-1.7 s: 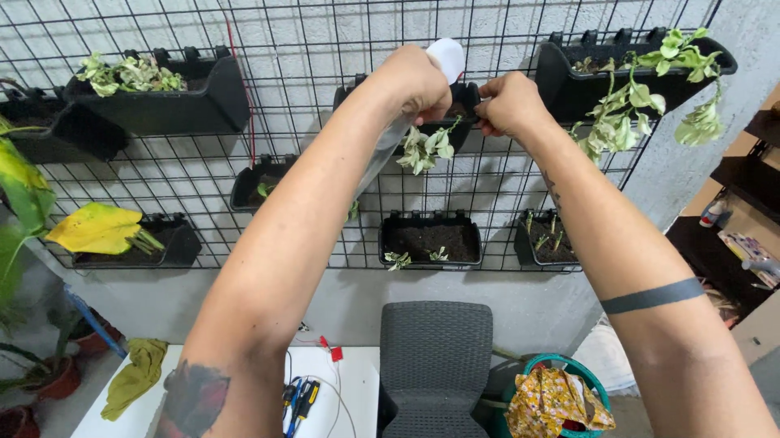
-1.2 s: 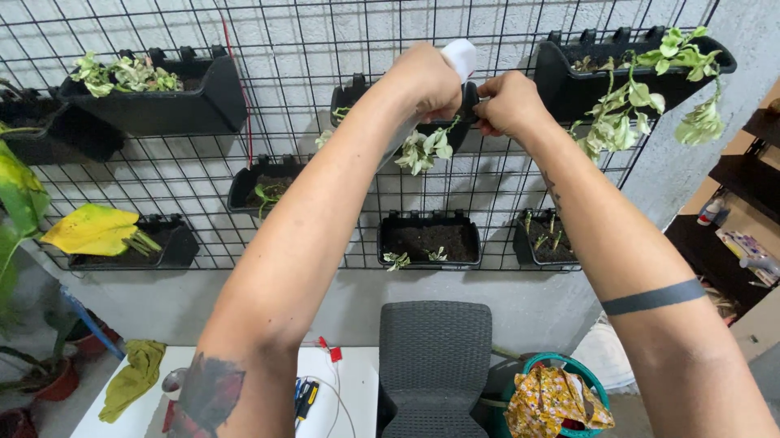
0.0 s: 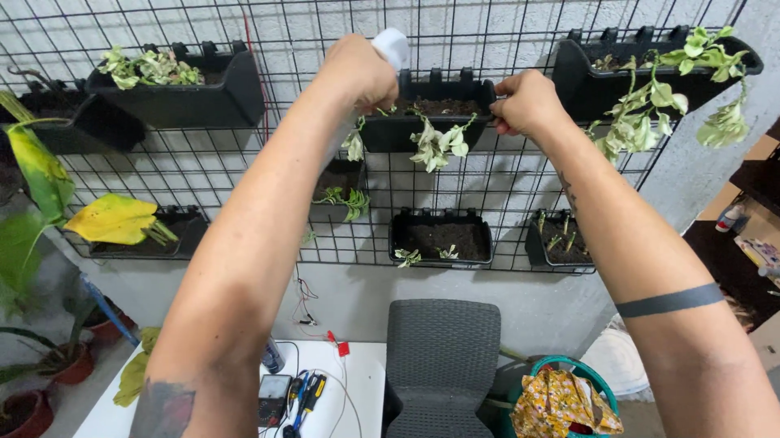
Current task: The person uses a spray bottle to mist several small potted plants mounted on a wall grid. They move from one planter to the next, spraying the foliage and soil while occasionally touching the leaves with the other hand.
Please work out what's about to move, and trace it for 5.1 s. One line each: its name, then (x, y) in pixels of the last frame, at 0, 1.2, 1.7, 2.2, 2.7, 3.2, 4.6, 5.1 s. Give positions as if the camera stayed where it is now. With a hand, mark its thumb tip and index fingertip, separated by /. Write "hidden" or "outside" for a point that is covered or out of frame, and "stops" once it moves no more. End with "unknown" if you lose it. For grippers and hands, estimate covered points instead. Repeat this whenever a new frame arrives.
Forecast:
clear spray bottle with white nozzle: (350, 116) (315, 126) (321, 128) (329, 129) (340, 131) (360, 123) (408, 119) (384, 126)
left hand: (388, 108)/(382, 78) (352, 103)/(347, 84) (357, 111)/(359, 96) (361, 109)/(362, 89) (372, 115)/(377, 99) (396, 111)/(387, 82) (434, 112)/(442, 91) (424, 114)/(423, 99)

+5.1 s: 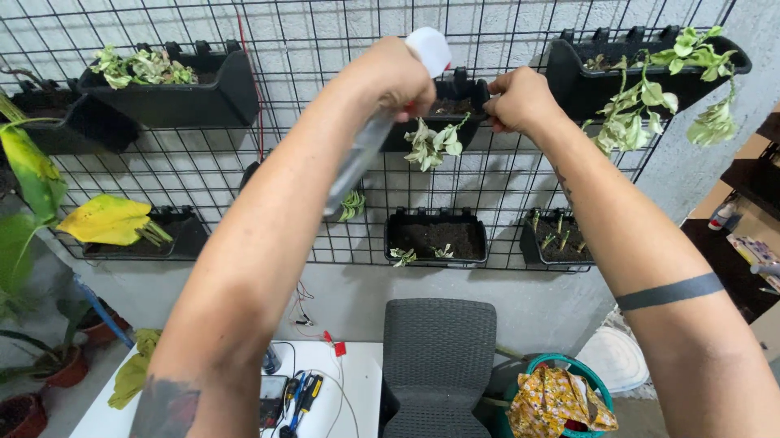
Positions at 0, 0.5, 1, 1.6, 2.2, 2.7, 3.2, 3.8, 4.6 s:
clear spray bottle with white nozzle: (379, 124) (311, 132) (424, 123) (506, 129) (483, 128) (465, 117) (470, 114) (504, 122) (559, 131)
left hand: (419, 112)/(418, 97) (347, 122)/(351, 98) (440, 9)/(438, 39) (358, 5)/(348, 44) (355, 25)/(349, 58) (346, 22)/(344, 53) (345, 18)/(343, 52) (374, 16)/(385, 62) (401, 113)/(386, 108)
right hand: (486, 106)/(485, 95) (484, 106)/(487, 92) (402, 101)/(383, 80) (438, 104)/(454, 97) (412, 111)/(418, 101) (402, 96)/(393, 77) (410, 95)/(415, 73) (445, 102)/(453, 84) (499, 106)/(506, 82)

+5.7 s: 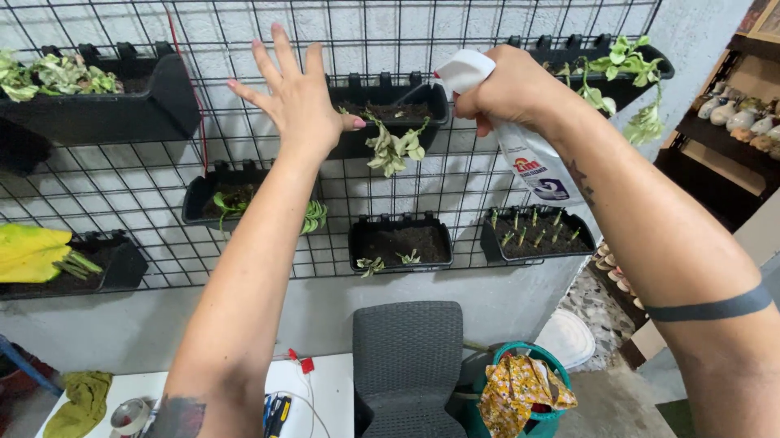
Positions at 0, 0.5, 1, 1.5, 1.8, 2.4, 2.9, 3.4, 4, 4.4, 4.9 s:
clear spray bottle with white nozzle: (516, 134) (496, 128) (477, 132) (464, 129) (457, 130) (489, 129) (518, 130) (529, 136) (527, 136) (516, 125) (507, 125)
left hand: (365, 124)/(316, 51) (365, 127)/(298, 23) (364, 127)/(275, 57) (365, 122)/(272, 60) (367, 119)/(273, 61) (364, 126)/(275, 55) (367, 126)/(277, 54) (365, 125)/(277, 54) (364, 125)/(278, 55) (367, 127)/(277, 50) (367, 125)/(298, 24)
right hand: (461, 115)/(464, 101) (440, 111)/(449, 101) (426, 113)/(429, 103) (406, 120)/(402, 105) (398, 126)/(404, 112) (434, 123)/(432, 113) (461, 127)/(462, 117) (478, 130)/(476, 121) (475, 129)/(475, 121) (470, 124)/(466, 104) (460, 123)/(459, 96)

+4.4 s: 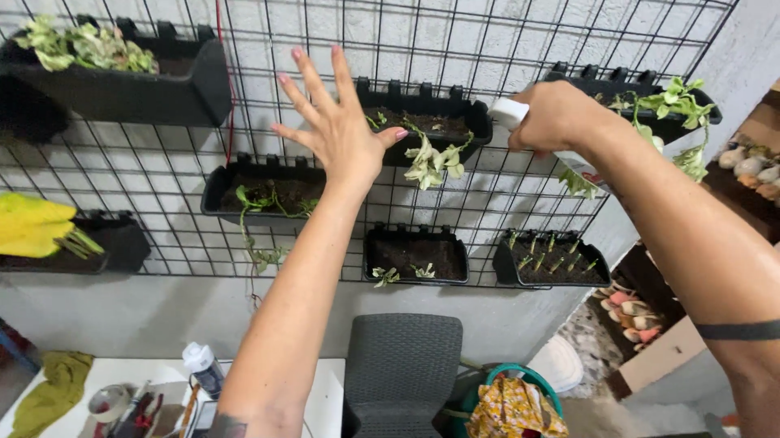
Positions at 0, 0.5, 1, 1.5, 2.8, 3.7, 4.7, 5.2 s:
clear spray bottle with white nozzle: (563, 151) (556, 150) (550, 156) (526, 155) (779, 153) outside (738, 145) (763, 148)
left hand: (406, 134)/(331, 47) (409, 133)/(356, 23) (412, 134)/(355, 26) (408, 136)/(334, 48) (465, 134)/(472, 72) (593, 118)/(580, 104) (592, 118)/(570, 113) (594, 120)/(565, 109)
right hand: (516, 145)/(512, 124) (507, 142)/(507, 114) (504, 143)/(502, 134) (478, 135)/(475, 106) (706, 109)/(719, 114) (731, 116)/(725, 98) (684, 122)/(683, 110) (705, 125)/(698, 111)

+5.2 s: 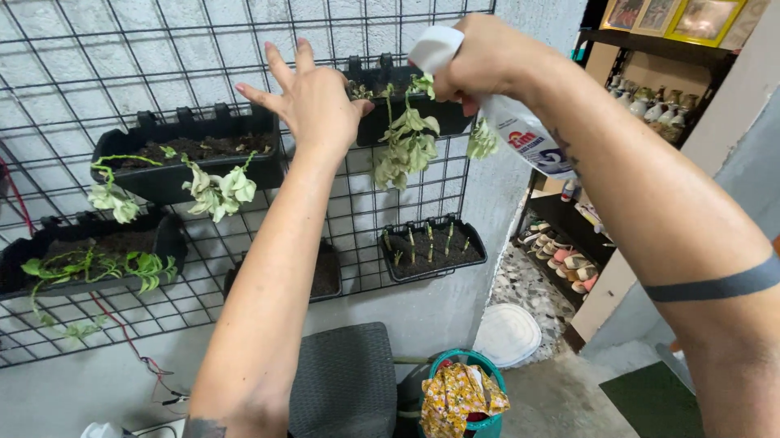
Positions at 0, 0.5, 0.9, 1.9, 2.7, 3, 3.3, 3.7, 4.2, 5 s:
clear spray bottle with white nozzle: (502, 109) (537, 113) (568, 114) (582, 110) (571, 103) (525, 94) (502, 99) (479, 99) (469, 103) (478, 87)
left hand: (375, 108)/(345, 103) (379, 108)/(346, 104) (382, 107)/(344, 99) (379, 108)/(341, 101) (381, 107)/(347, 103) (379, 110)/(346, 101) (359, 107)/(346, 94) (345, 107)/(351, 96) (367, 109)/(346, 87) (362, 113)/(338, 89)
right hand: (445, 98)/(440, 83) (479, 91)/(463, 70) (508, 91)/(501, 76) (525, 94)/(522, 71) (503, 76)/(497, 54) (466, 73)/(467, 49) (441, 68)/(436, 56) (426, 72)/(421, 56) (414, 82)/(416, 82) (436, 66)/(415, 56)

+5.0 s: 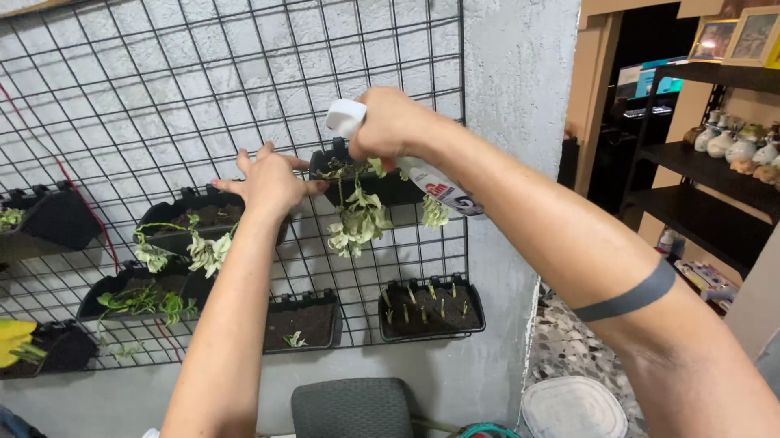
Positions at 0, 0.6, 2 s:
clear spray bottle with white nozzle: (413, 167) (398, 177) (418, 176)
right hand: (363, 155)/(354, 144) (352, 166)/(344, 157) (366, 166)/(371, 144)

